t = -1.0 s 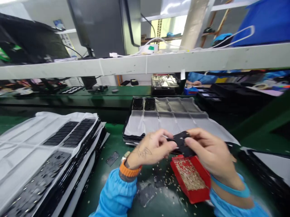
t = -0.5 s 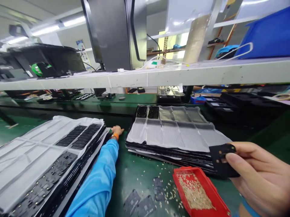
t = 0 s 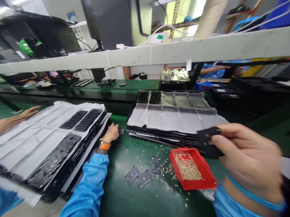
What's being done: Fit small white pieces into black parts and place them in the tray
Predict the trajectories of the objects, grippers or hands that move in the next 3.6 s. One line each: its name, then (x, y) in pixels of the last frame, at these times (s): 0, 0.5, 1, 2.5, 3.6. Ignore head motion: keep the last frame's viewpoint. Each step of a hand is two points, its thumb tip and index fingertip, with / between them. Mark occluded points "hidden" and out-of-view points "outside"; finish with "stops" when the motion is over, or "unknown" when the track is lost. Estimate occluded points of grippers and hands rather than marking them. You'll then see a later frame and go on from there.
black plastic plate: (210, 142) (171, 140) (178, 161) (176, 161) (173, 158)
left hand: (123, 130)/(121, 127) (175, 132)/(170, 138) (192, 154)/(189, 160) (179, 154)/(184, 159) (181, 146)/(182, 152)
right hand: (207, 133)/(208, 132) (173, 130)/(174, 131) (213, 157)/(194, 161) (218, 171)/(190, 165) (210, 187)/(188, 176)

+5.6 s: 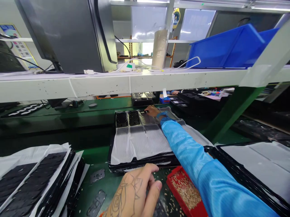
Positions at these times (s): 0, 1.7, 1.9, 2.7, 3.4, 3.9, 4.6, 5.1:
black plastic plate: (97, 175) (97, 175) (171, 204) (162, 170) (166, 177) stops
left hand: (154, 184)/(155, 169) (103, 171)/(103, 170) (154, 194)/(158, 195) (166, 169)/(162, 169) (167, 177)/(167, 171) (168, 175)/(166, 163) (165, 176)/(166, 165) unknown

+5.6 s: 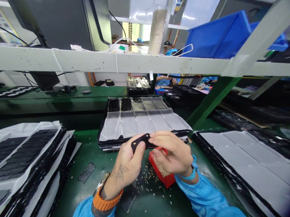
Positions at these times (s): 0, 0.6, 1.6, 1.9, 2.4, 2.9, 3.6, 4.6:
black plastic plate: (141, 142) (139, 145) (145, 143) (147, 144) (152, 143) (170, 134) (158, 135) (144, 141)
left hand: (143, 141)/(148, 135) (143, 146)/(148, 136) (150, 144)/(150, 143) (151, 146)/(146, 153) (148, 148)/(145, 146) (97, 133)/(92, 131) (99, 137)/(98, 132) (137, 136)/(140, 141)
right hand: (155, 149)/(152, 145) (145, 154)/(137, 154) (154, 138)/(150, 133) (151, 139)/(152, 141) (155, 135)/(156, 143) (175, 129)/(174, 129) (163, 132)/(159, 126) (155, 140)/(151, 133)

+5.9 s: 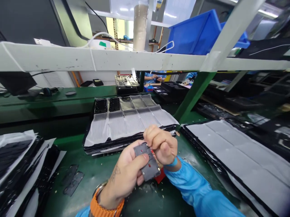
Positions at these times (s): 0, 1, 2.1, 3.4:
black plastic plate: (147, 161) (159, 166) (158, 165) (128, 145)
left hand: (152, 150)/(150, 151) (168, 160)/(167, 159) (164, 159)/(161, 154) (134, 145)/(132, 136)
right hand: (164, 144)/(154, 151) (178, 146)/(166, 157) (179, 151)/(166, 151) (142, 146)/(140, 149)

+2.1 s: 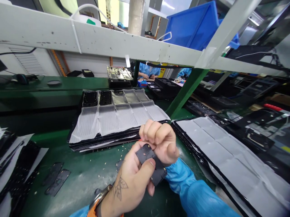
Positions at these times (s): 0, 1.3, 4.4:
black plastic plate: (151, 165) (120, 141) (118, 93)
black plastic plate: (53, 174) (53, 174) (60, 160)
left hand: (156, 154)/(152, 149) (125, 141)/(124, 131) (64, 159)/(63, 160)
right hand: (172, 147)/(159, 146) (134, 141)/(131, 144) (146, 149)/(142, 149)

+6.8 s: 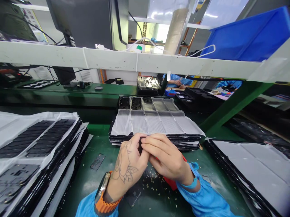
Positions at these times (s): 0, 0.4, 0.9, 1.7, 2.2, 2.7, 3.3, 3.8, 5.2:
black plastic plate: (140, 145) (141, 146) (141, 144) (148, 140) (151, 141) (150, 140) (149, 140) (154, 143) (156, 139)
left hand: (145, 145)/(148, 140) (141, 145)/(146, 143) (145, 144)/(147, 141) (147, 138)/(145, 135) (152, 139)/(150, 138) (148, 137)/(149, 136) (145, 134)/(148, 138) (145, 139)/(146, 139) (151, 141)/(148, 138)
right hand: (149, 151)/(141, 147) (148, 151)/(139, 148) (148, 148)/(141, 149) (162, 135)/(157, 131) (157, 136)/(156, 140) (155, 132)/(156, 138) (153, 133)/(157, 140) (153, 136)/(151, 136) (157, 135)/(153, 131)

